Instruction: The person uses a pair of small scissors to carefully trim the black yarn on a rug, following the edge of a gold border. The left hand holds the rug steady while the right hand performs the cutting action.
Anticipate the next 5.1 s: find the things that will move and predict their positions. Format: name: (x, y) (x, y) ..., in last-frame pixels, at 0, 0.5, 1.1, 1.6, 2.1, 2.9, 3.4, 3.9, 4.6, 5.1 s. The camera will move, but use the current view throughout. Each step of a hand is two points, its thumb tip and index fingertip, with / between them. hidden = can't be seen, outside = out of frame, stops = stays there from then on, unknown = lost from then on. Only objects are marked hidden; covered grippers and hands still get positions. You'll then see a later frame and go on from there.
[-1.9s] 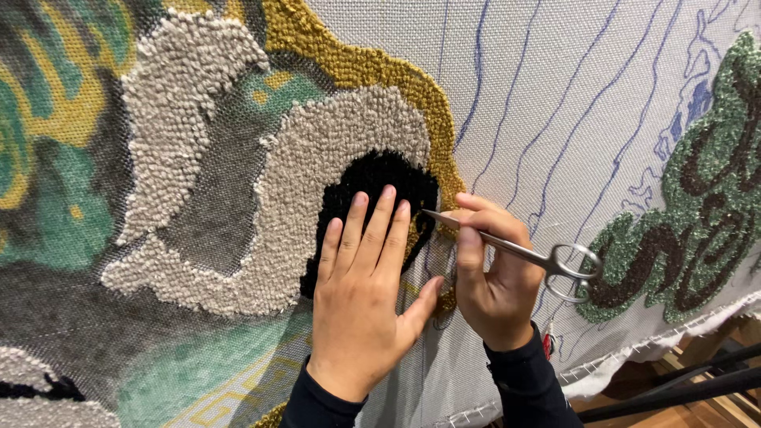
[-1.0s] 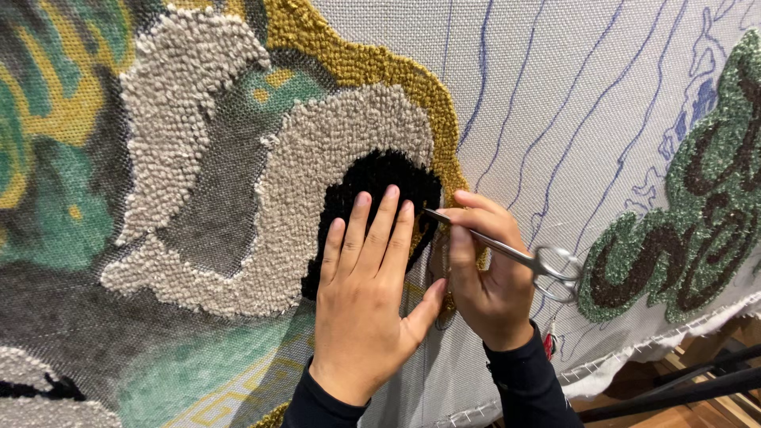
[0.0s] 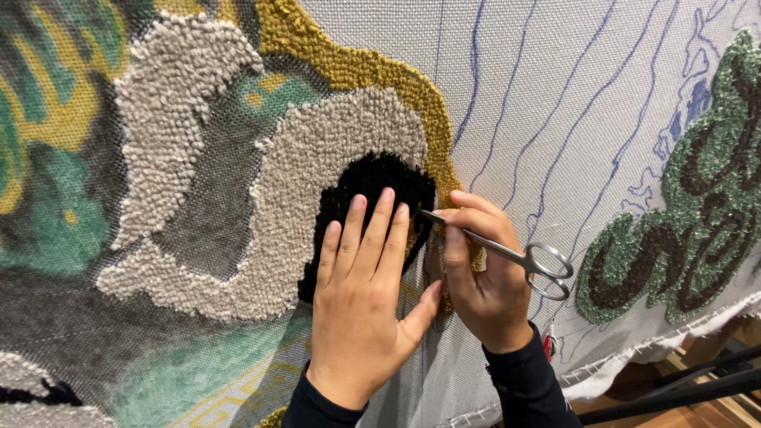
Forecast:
small silver scissors: (504, 252) (511, 254) (506, 246) (513, 247) (519, 253) (513, 244) (521, 243) (521, 245) (504, 246) (523, 253)
right hand: (448, 229)/(446, 213) (456, 230)/(453, 218) (446, 226)/(443, 212) (454, 223)/(451, 213) (460, 227)/(459, 215) (454, 219)/(451, 209) (460, 219)/(459, 208) (461, 221)/(457, 210) (446, 223)/(446, 208) (465, 226)/(467, 215)

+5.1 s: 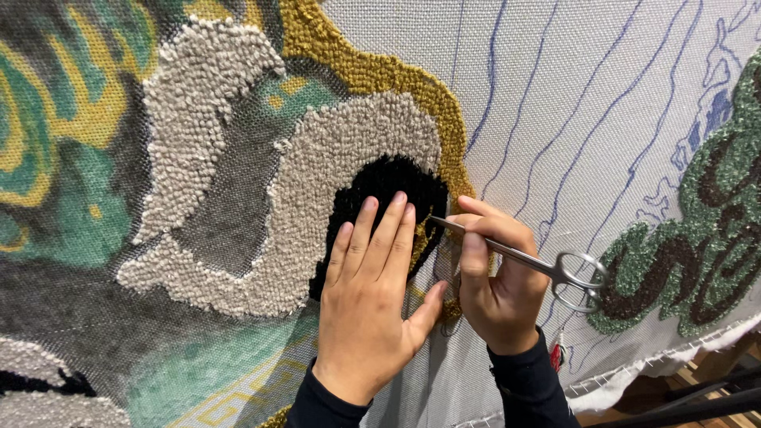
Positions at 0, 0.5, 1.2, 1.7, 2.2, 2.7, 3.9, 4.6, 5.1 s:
small silver scissors: (527, 260) (499, 256) (501, 256) (509, 259) (500, 258) (500, 259) (512, 259) (514, 259) (518, 260)
right hand: (471, 232)/(472, 221) (447, 231)/(446, 216) (450, 236)/(450, 223) (455, 233)/(454, 223) (449, 236)/(447, 223) (449, 236)/(449, 225) (456, 233)/(456, 223) (459, 234)/(459, 221) (464, 233)/(461, 220)

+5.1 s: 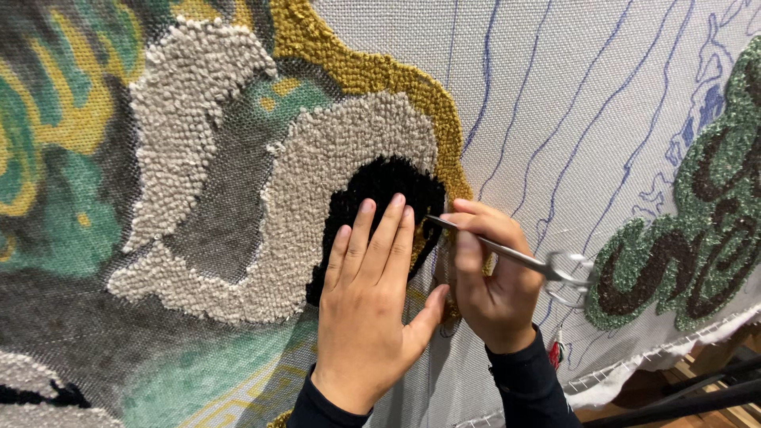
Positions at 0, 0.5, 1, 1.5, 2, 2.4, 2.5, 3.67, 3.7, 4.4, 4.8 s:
small silver scissors: (520, 258) (520, 258) (543, 240) (613, 205) (626, 202) (566, 245) (561, 247) (543, 256) (549, 256) (525, 252) (518, 248)
left hand: (442, 290)/(405, 209) (440, 286)/(407, 204) (435, 285)/(411, 206) (446, 302)/(449, 224) (443, 314)/(458, 230) (432, 308)/(431, 210) (429, 306)/(426, 208) (425, 301)/(422, 205) (426, 301)/(423, 205) (421, 289)/(416, 200) (429, 293)/(415, 200)
right hand: (464, 232)/(461, 219) (460, 234)/(459, 223) (488, 231)/(479, 218) (584, 194)/(565, 188) (560, 194)/(558, 180) (505, 232)/(511, 216) (499, 233)/(503, 219) (479, 236)/(485, 223) (485, 236)/(492, 223) (464, 233)/(469, 221) (463, 230)/(470, 218)

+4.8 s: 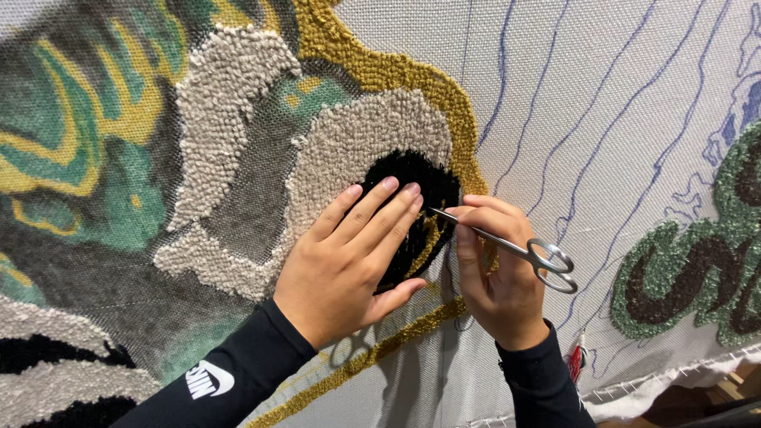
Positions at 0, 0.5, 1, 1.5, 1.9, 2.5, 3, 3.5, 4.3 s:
small silver scissors: (510, 246) (524, 247) (515, 247) (520, 245) (497, 245) (529, 254) (501, 244) (515, 247) (509, 255)
right hand: (458, 226)/(464, 216) (468, 224)/(471, 213) (460, 226)/(463, 215) (463, 230)/(468, 216) (451, 227)/(451, 217) (475, 229)/(477, 219) (450, 226)/(452, 214) (460, 228)/(464, 216) (459, 229)/(462, 219)

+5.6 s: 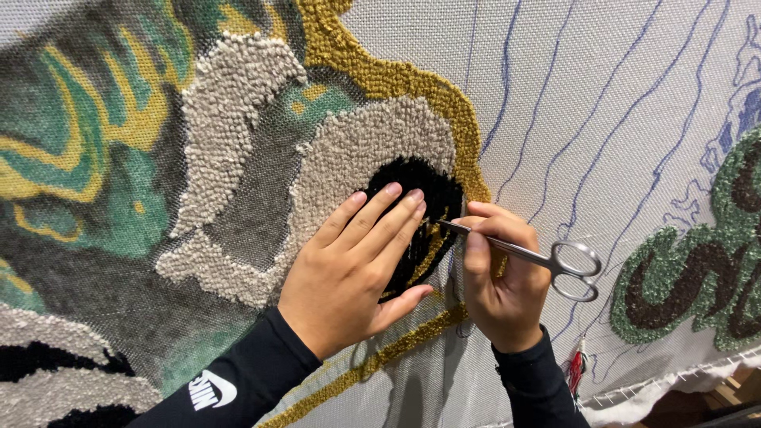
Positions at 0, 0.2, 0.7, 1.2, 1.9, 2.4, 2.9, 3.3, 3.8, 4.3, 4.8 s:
small silver scissors: (530, 257) (506, 258) (527, 257) (536, 259) (536, 260) (533, 259) (535, 262) (538, 262) (520, 252) (543, 257) (557, 257)
left hand: (429, 290)/(415, 204) (429, 290)/(414, 203) (428, 288)/(413, 204) (428, 289)/(415, 203) (430, 289)/(415, 202) (429, 289)/(414, 203) (430, 289)/(415, 205) (431, 285)/(421, 201) (429, 292)/(423, 218) (428, 299)/(431, 236) (429, 298)/(433, 233)
right hand: (475, 233)/(480, 222) (457, 234)/(459, 225) (474, 235)/(478, 225) (483, 233)/(485, 223) (481, 234)/(484, 223) (479, 232)/(481, 222) (482, 235)/(485, 224) (484, 237)/(488, 226) (464, 232)/(466, 220) (484, 238)/(486, 228) (498, 236)/(501, 225)

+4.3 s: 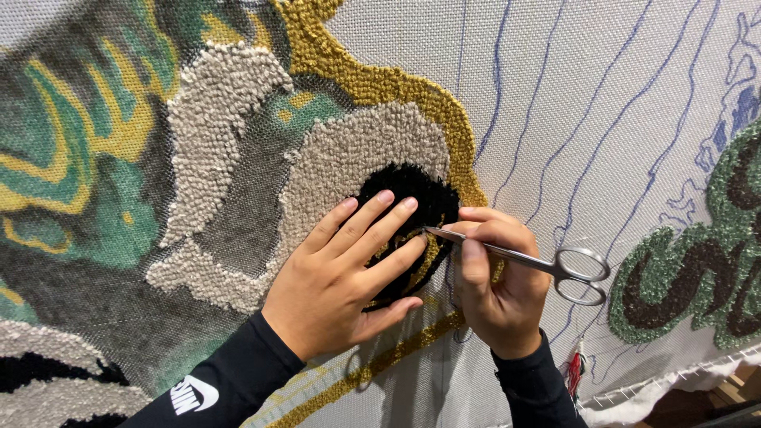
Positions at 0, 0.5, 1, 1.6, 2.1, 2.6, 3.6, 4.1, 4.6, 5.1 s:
small silver scissors: (529, 260) (542, 260) (561, 250) (574, 242) (573, 242) (568, 241) (528, 250) (529, 264) (529, 269) (506, 259)
left hand: (417, 303)/(419, 240) (418, 302)/(420, 237) (425, 249)/(419, 221) (434, 259)/(434, 248) (435, 255)/(437, 242) (429, 235)/(424, 227) (428, 272)/(415, 244) (425, 272)/(418, 210) (421, 269)/(414, 197) (424, 273)/(411, 196)
right hand: (471, 242)/(473, 231) (484, 240)/(487, 228) (505, 238)/(506, 222) (516, 232)/(516, 218) (515, 230)/(514, 218) (511, 230)/(510, 218) (469, 231)/(468, 223) (472, 238)/(475, 229) (470, 238)/(474, 229) (451, 235)/(452, 223)

